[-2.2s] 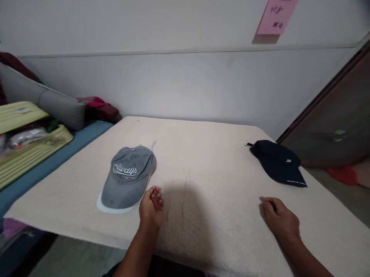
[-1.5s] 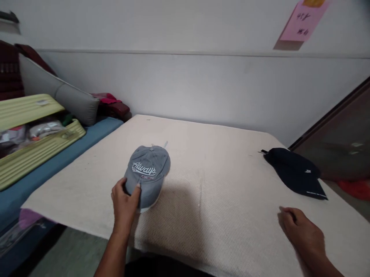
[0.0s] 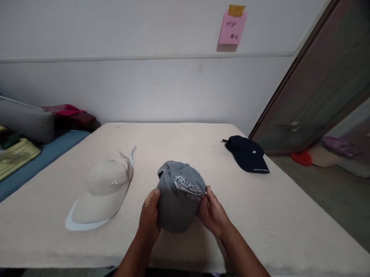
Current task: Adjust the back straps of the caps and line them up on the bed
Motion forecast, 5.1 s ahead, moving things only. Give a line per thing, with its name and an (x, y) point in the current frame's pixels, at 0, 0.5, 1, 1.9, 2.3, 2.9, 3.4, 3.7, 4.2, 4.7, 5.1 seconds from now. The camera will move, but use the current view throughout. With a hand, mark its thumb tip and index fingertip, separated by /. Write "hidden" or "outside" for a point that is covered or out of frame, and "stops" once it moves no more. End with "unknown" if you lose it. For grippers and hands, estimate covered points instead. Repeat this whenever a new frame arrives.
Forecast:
gray "Always" cap: (180, 194) (185, 228) (195, 252) (196, 257) (197, 261) (194, 259) (195, 261) stops
left hand: (160, 190)/(167, 192) (166, 193)/(172, 194) (185, 208)/(191, 211) (188, 203)/(188, 206) (192, 207)/(193, 209) (187, 203)/(187, 205) (190, 208)/(190, 210) (191, 209)/(191, 211) (192, 209)/(191, 213) stops
right hand: (206, 185)/(193, 190) (209, 238)/(196, 218) (217, 202)/(210, 198) (216, 192)/(209, 194) (194, 209)/(198, 213) (199, 207)/(197, 215) (198, 207)/(199, 215) (199, 207)/(200, 214) (198, 213)/(200, 218) (199, 208)/(202, 214) (198, 207)/(201, 214)

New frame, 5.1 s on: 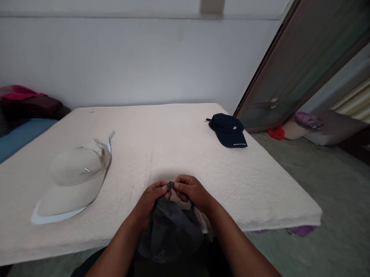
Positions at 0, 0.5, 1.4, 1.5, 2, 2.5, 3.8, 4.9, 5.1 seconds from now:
left hand: (169, 187)/(167, 192) (170, 189)/(168, 195) (168, 193)/(171, 195) (169, 193)/(170, 195) (167, 194)/(170, 195) (171, 193)/(171, 193) (176, 195)/(173, 194) (172, 194)/(172, 193) (172, 193)/(172, 192)
right hand: (174, 184)/(178, 190) (174, 190)/(176, 194) (172, 193)/(169, 191) (172, 191)/(170, 190) (177, 182)/(176, 181) (178, 184)/(179, 180) (178, 194)/(176, 191) (176, 193)/(174, 190) (175, 192)/(173, 189)

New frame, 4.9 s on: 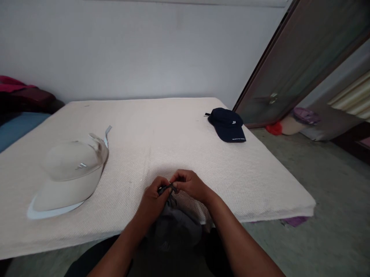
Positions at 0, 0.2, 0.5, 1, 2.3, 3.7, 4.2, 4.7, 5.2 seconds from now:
left hand: (171, 188)/(171, 187) (170, 187)/(170, 186) (170, 187)/(170, 187) (170, 187)/(171, 189) (169, 189)/(166, 191) (164, 184)/(163, 187) (160, 184)/(158, 187) (163, 183)/(162, 187) (167, 189)/(166, 183)
right hand: (174, 186)/(172, 184) (174, 186)/(171, 183) (172, 185)/(171, 183) (171, 185)/(170, 183) (171, 192)/(168, 187) (166, 188)/(167, 182) (169, 184)/(171, 179) (166, 190)/(167, 183) (166, 190)/(167, 183)

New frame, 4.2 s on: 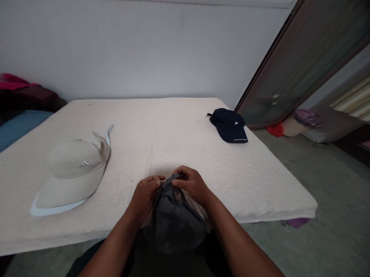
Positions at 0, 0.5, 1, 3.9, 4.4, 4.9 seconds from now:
gray "Always" cap: (177, 220) (175, 219) (174, 221) hidden (201, 127) (201, 127)
left hand: (163, 183)/(162, 186) (167, 182)/(165, 186) (171, 188)/(169, 182) (140, 165)/(141, 162) (141, 168)/(142, 165) (114, 181)/(112, 180)

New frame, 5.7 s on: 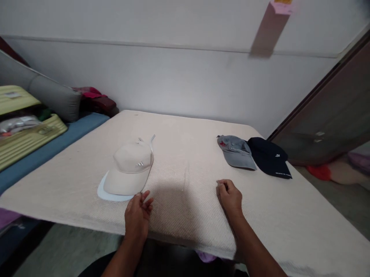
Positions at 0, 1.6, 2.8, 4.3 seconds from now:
beige cap: (129, 167) (214, 207) (202, 239) (196, 249)
left hand: (142, 194)/(143, 193) (182, 183)/(196, 190) (191, 196)/(192, 199) (203, 203)/(204, 202)
right hand: (221, 184)/(219, 183) (247, 191)/(239, 189) (243, 179)/(237, 180) (210, 204)/(209, 210)

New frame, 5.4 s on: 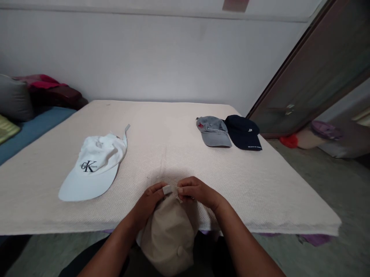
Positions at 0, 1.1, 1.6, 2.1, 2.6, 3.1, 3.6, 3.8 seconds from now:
left hand: (171, 189)/(173, 191) (172, 194)/(172, 199) (172, 193)/(173, 197) (175, 194)/(178, 200) (171, 194)/(177, 195) stops
right hand: (179, 192)/(182, 199) (177, 193)/(181, 197) (176, 191)/(180, 195) (177, 192)/(181, 196) (173, 192)/(175, 194) (178, 177)/(172, 184) (178, 190)/(177, 190) (179, 191)/(174, 185)

